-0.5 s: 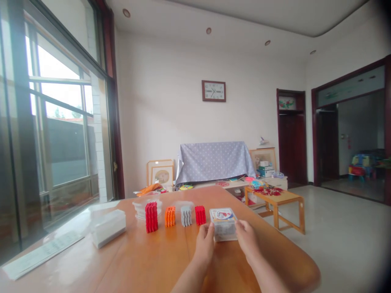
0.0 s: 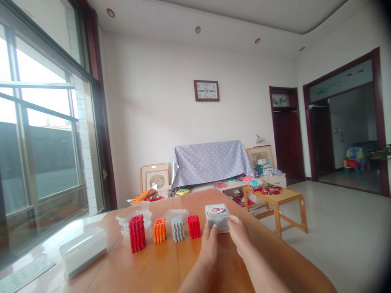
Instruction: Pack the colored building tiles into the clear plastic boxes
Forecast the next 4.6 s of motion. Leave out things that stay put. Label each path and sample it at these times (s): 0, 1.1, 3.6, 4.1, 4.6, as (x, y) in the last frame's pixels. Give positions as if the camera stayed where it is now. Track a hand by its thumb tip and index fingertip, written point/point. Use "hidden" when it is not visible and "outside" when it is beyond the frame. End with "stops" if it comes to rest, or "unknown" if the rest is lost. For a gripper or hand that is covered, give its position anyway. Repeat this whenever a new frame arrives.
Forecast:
clear plastic box with plain hinged lid: (84, 252) (84, 252) (76, 255) (68, 270) outside
left hand: (215, 225)/(209, 220) (216, 226)/(209, 219) (71, 256)/(72, 249) (59, 268)/(62, 261) outside

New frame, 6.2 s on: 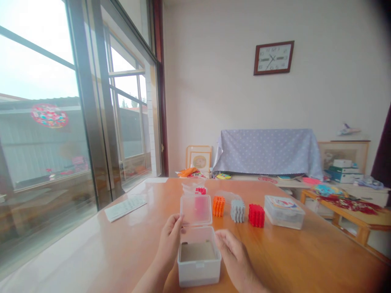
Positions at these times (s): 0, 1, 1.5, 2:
clear plastic box with plain hinged lid: (199, 252) (226, 235) stops
left hand: (183, 217)/(186, 222) (214, 204)/(213, 209) (194, 214)/(189, 204) (202, 218)/(199, 199)
right hand: (217, 239)/(214, 244) (248, 220)/(246, 220) (252, 219)/(250, 220) (251, 219)/(249, 222)

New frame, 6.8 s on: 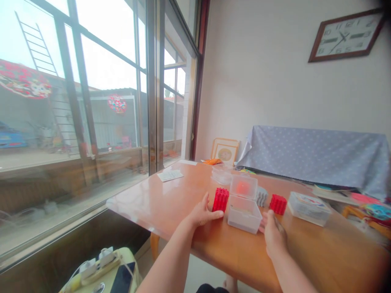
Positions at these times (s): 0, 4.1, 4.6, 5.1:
right hand: (271, 212)/(263, 213) (265, 229)/(262, 224) (237, 192)/(234, 186) (226, 196)/(221, 185)

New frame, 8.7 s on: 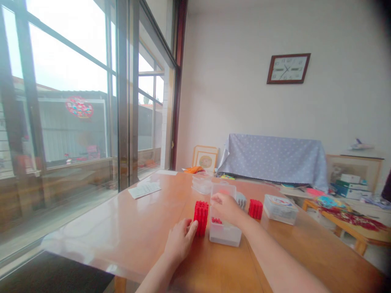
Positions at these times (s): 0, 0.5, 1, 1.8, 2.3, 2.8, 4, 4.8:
red building tile: hidden (203, 203) (219, 213) (215, 220) stops
left hand: (196, 222)/(196, 227) (196, 222)/(195, 227) (196, 222)/(196, 227) (196, 222)/(196, 228) (196, 221)/(196, 228) (196, 220)/(196, 227) (198, 220)/(198, 225) (203, 217)/(202, 223)
right hand: (213, 204)/(210, 200) (205, 212)/(200, 198) (222, 219)/(218, 212) (218, 216)/(221, 223) (214, 212)/(213, 217) (224, 222)/(225, 223) (220, 213)/(220, 216) (227, 213)/(231, 223)

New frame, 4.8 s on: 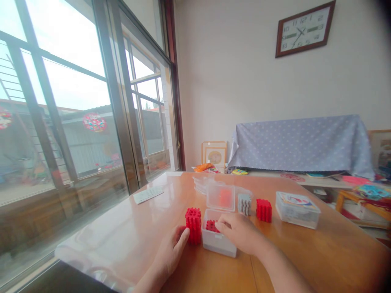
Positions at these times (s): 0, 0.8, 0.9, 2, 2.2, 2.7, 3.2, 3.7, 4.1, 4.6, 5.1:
red building tile: hidden hidden hidden hidden hidden (196, 212) (196, 210) (219, 214) (221, 224) (219, 227) (221, 231)
right hand: (219, 222)/(224, 233) (208, 215)/(216, 228) (205, 217)/(215, 230) unknown

